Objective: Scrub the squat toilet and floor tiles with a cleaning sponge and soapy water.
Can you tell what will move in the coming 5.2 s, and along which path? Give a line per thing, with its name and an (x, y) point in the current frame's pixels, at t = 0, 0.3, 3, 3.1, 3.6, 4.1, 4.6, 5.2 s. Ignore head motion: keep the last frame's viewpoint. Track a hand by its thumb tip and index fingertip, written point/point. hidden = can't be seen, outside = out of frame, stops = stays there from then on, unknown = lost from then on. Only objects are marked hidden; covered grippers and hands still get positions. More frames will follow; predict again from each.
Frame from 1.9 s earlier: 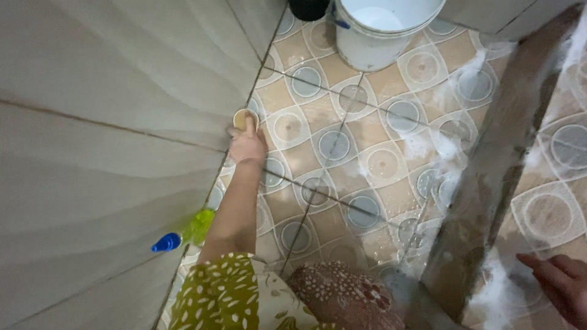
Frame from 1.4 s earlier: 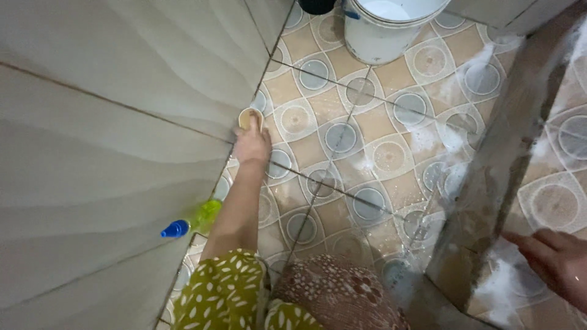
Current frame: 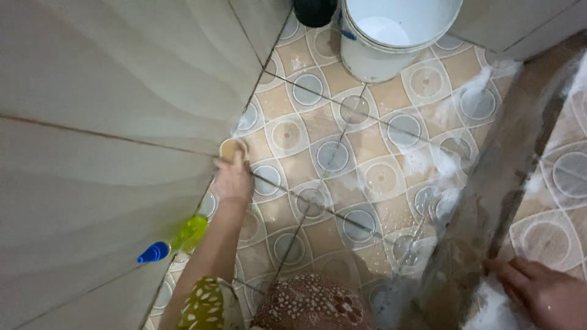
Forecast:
tan oval scrub brush: (232, 151) (256, 97) (349, 84) (393, 130) (394, 121) (306, 109) (335, 114) (365, 179)
left hand: (247, 162)/(237, 144) (258, 119)/(262, 98) (360, 105)/(361, 86) (373, 119)/(378, 104) (387, 139)/(386, 133) (318, 119)/(309, 100) (348, 135)/(344, 109) (372, 197)/(368, 172)
right hand: (507, 292)/(487, 263) (500, 293)/(491, 274) unknown

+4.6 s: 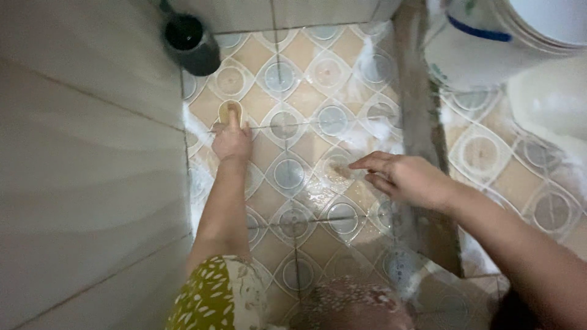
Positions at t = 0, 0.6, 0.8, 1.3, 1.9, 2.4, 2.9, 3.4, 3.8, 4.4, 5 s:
tan oval scrub brush: (230, 115) (287, 158) (309, 178) (308, 183) (315, 205) (315, 182) (314, 151) (364, 92) (283, 68) (378, 36) (383, 29)
black toilet brush in holder: (189, 40) (189, 40) (189, 40) (189, 40) (189, 40) (189, 40) (189, 40) (189, 40) (189, 40) (196, 68) (199, 68)
left hand: (253, 128)/(236, 106) (301, 170)/(287, 150) (309, 185)/(302, 168) (294, 166)/(291, 139) (283, 175)/(286, 151) (305, 177)/(314, 167) (270, 154)/(265, 131) (263, 168)/(254, 148) (165, 41)/(105, 17) outside outside
right hand: (370, 181)/(349, 165) (345, 207)/(338, 191) (316, 194)/(316, 179) (320, 194)/(305, 170) (318, 214)/(311, 201) (283, 235)/(287, 215) (322, 178)/(304, 146) (362, 109)/(370, 88) (286, 88)/(279, 66) (369, 54)/(373, 27) (372, 38)/(393, 23)

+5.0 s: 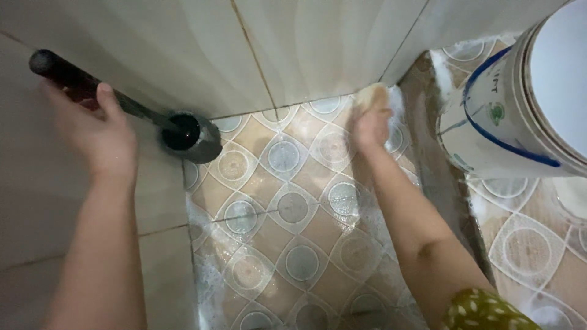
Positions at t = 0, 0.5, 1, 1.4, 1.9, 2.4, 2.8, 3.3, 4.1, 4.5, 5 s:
tan oval scrub brush: (372, 98) (381, 92) (370, 96) (264, 230) (268, 222) (251, 171) (258, 112) (228, 146) (266, 124) (261, 116) (256, 143)
black toilet brush in holder: (186, 135) (197, 134) (204, 146) (205, 152) (312, 153) (353, 171) (291, 294) stops
left hand: (98, 95)/(66, 78) (112, 101)/(77, 85) (114, 108)/(79, 96) (138, 110)/(97, 101) (381, 84)/(354, 67) (469, 103)/(445, 75) (391, 209)/(377, 165) (260, 308)/(241, 278) (299, 320)/(283, 287) (311, 326)/(299, 289) (286, 319)/(274, 283)
right hand: (362, 106)/(383, 93) (382, 88)/(379, 94) (351, 116)/(358, 94) (277, 246)/(256, 230) (276, 236)/(259, 220) (260, 190)/(248, 174) (258, 142)/(251, 115) (223, 149)/(242, 148) (261, 131)/(273, 123) (262, 138)/(250, 114) (269, 158)/(251, 144)

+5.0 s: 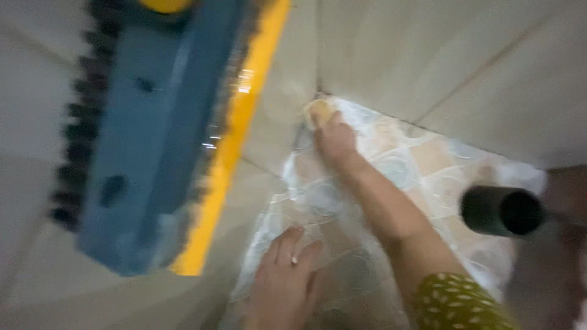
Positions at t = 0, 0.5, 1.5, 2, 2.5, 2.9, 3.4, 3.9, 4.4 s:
tan oval scrub brush: (320, 115) (361, 115) (301, 155) (293, 166) (247, 111) (222, 108) (227, 132) (261, 110) (271, 48)
left hand: (316, 278)/(317, 242) (328, 291)/(331, 254) (298, 280)/(306, 258) (296, 277)/(298, 239) (286, 295)/(288, 256) (272, 297)/(276, 260) (260, 281)/(252, 254) (254, 284)/(245, 266) (268, 316)/(265, 294)
right hand: (326, 133)/(314, 114) (352, 130)/(356, 105) (296, 160)/(304, 146) (301, 187)/(282, 168) (235, 120)/(268, 85) (209, 111)/(244, 75) (218, 148)/(254, 111) (252, 106)/(286, 85) (258, 67)/(286, 32)

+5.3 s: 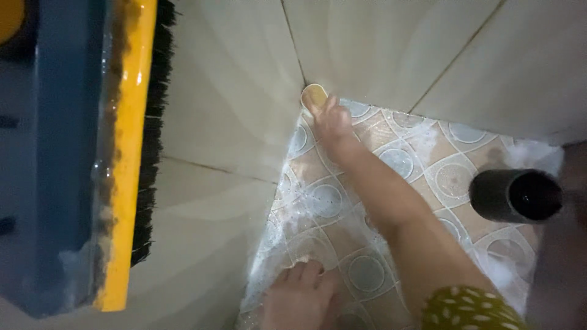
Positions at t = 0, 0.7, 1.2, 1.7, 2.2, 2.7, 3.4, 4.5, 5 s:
tan oval scrub brush: (316, 99) (339, 118) (386, 118) (386, 112) (390, 116) (395, 141) (266, 217) (254, 248) (246, 273)
left hand: (335, 304)/(332, 276) (328, 296)/(332, 274) (336, 306)/(338, 284) (325, 308)/(329, 293) (306, 325)/(309, 301) outside/(298, 308) outside/(301, 304) outside/(294, 322) outside/(296, 316)
right hand: (327, 123)/(311, 91) (338, 143)/(336, 126) (378, 132)/(381, 113) (383, 123)/(383, 113) (384, 130)/(383, 110) (382, 162)/(389, 136) (274, 233)/(258, 219) (263, 251)/(272, 224) (269, 211)/(273, 189)

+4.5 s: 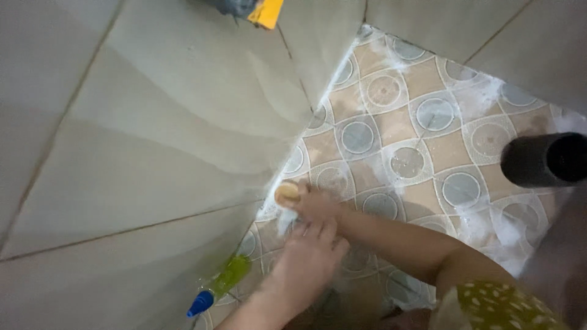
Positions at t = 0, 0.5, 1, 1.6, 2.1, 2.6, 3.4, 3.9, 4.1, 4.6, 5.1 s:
tan oval scrub brush: (290, 194) (285, 211) (298, 217) (342, 205) (353, 208) (360, 209) (366, 131) (387, 88) (351, 118) (379, 53) (401, 64)
left hand: (325, 263)/(334, 244) (325, 263)/(336, 239) (331, 256)/(342, 234) (329, 246)/(343, 227) (337, 249)/(350, 232) (347, 253)/(357, 234) (354, 246)/(357, 229) (365, 252)/(369, 237) (381, 250)/(388, 234) (381, 259)/(382, 246) (362, 262)/(365, 252)
right hand: (298, 197)/(307, 174) (308, 155)/(312, 136) (316, 200)/(305, 186) (349, 221)/(335, 207) (368, 221)/(350, 204) (382, 211)/(370, 197) (370, 150)/(384, 126) (377, 119)/(388, 98) (352, 131)/(354, 110) (382, 77)/(368, 53) (396, 86)/(385, 60)

